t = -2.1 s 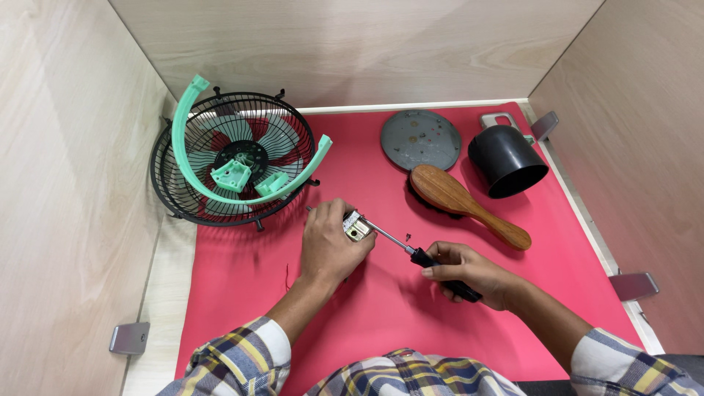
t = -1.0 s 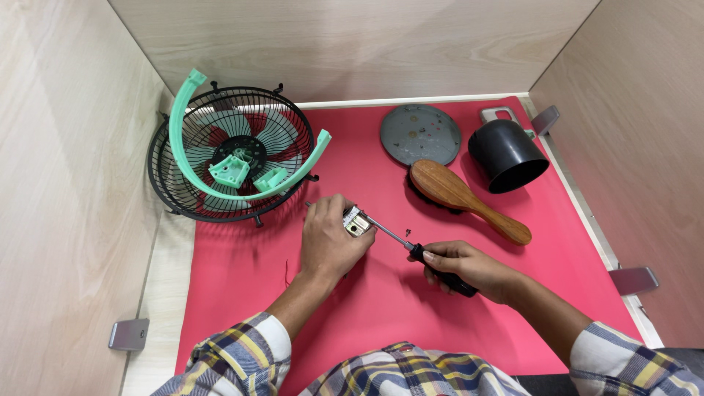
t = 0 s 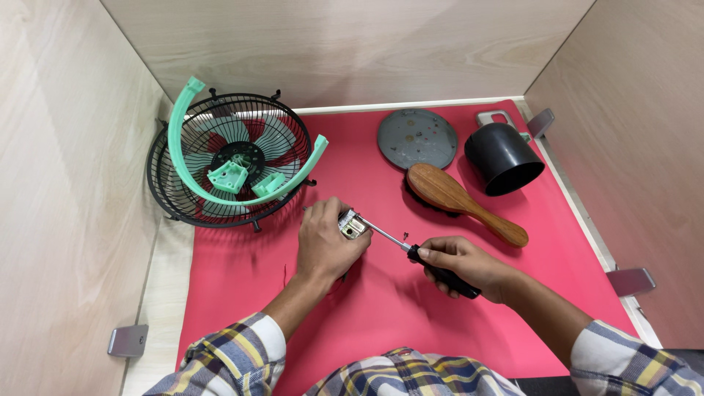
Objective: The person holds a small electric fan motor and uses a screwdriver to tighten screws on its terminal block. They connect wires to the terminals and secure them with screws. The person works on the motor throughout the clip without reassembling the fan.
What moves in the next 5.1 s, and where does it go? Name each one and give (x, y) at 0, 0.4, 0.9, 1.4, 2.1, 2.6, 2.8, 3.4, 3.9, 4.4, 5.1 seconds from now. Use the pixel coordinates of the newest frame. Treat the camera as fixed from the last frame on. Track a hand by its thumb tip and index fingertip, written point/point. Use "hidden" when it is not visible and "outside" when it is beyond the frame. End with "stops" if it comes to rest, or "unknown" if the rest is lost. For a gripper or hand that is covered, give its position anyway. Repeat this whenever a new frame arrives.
small metal fan motor with wires: (350, 227) (349, 227) (349, 222) (346, 211) (334, 224) (334, 222) (337, 220) (331, 223) (325, 234) (322, 241) (319, 241)
black-handled screwdriver: (417, 254) (419, 255) (435, 253) (434, 239) (415, 247) (415, 249) (417, 249) (417, 251) (416, 251) (416, 252) (412, 255)
left hand: (365, 231)/(346, 213) (366, 234)/(347, 213) (361, 238)/(337, 194) (358, 233)/(330, 185) (353, 245)/(314, 197) (360, 237)/(315, 196) (360, 229)/(326, 199) (348, 239)/(316, 198) (333, 246)/(310, 210) (314, 249)/(309, 215) (287, 238)/(319, 222)
right hand: (421, 249)/(419, 264) (424, 248)/(414, 265) (438, 253)/(434, 267) (435, 246)/(431, 255) (416, 254)/(412, 260) (418, 257)/(410, 262) (419, 256)/(411, 262) (420, 258)/(412, 261) (419, 258)/(409, 262) stops

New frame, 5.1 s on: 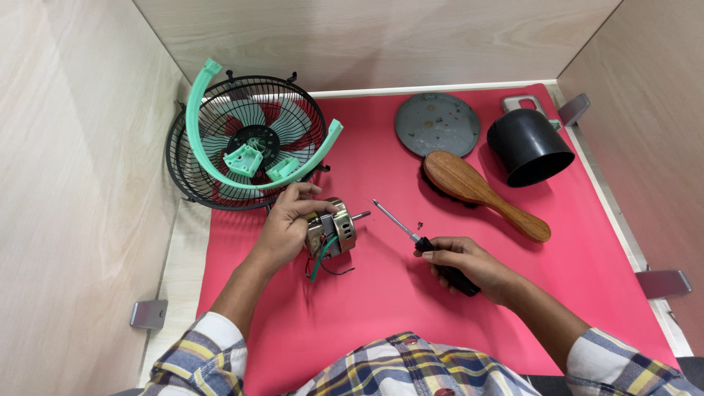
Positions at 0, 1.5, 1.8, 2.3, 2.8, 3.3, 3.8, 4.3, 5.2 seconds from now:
black-handled screwdriver: (425, 246) (404, 252) (403, 252) (403, 248) (405, 235) (403, 230) (399, 235) (400, 238) (401, 232)
left hand: (298, 224)/(331, 209) (331, 206)/(331, 199) stops
right hand: (428, 254)/(420, 259) (411, 256)/(401, 266) (411, 253)/(399, 260) (419, 261)/(406, 261) (422, 253)/(417, 244) (419, 257)/(411, 227) (416, 264)/(410, 235) (418, 263)/(411, 239) (427, 255)/(422, 235)

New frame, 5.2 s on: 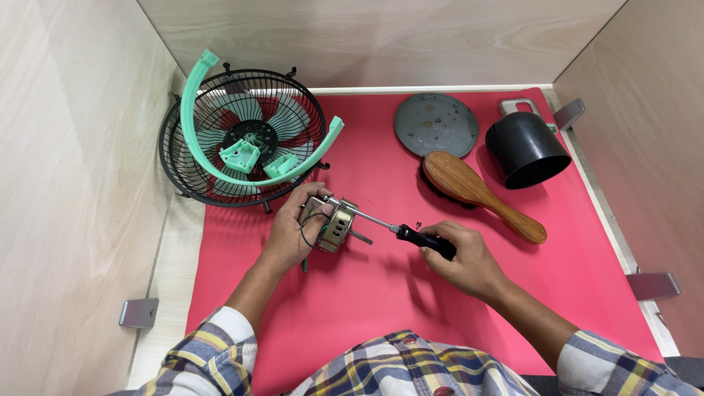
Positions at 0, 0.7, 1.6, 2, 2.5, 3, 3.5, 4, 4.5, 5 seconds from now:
right hand: (426, 255)/(421, 235) (423, 259)/(423, 235) (429, 256)/(427, 227) (422, 260)/(431, 240) (427, 260)/(433, 239) (426, 259)/(435, 241) (425, 259)/(437, 240) (428, 259)/(438, 238) (436, 235)/(423, 243) (436, 241)/(427, 242)

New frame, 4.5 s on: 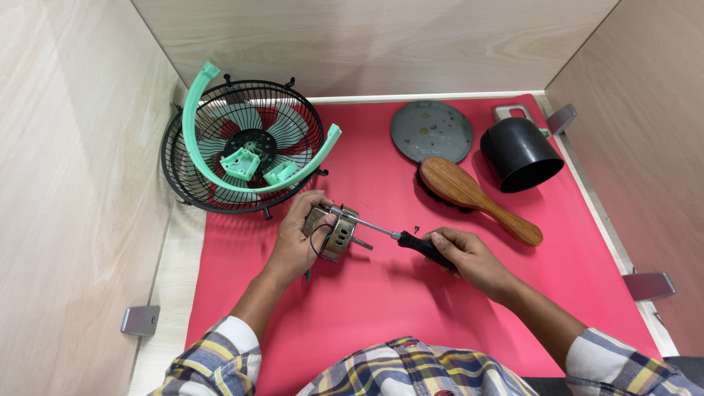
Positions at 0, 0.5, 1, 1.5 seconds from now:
right hand: (434, 239)/(421, 247) (435, 245)/(425, 246) (436, 249)/(435, 250) (434, 252)/(435, 245)

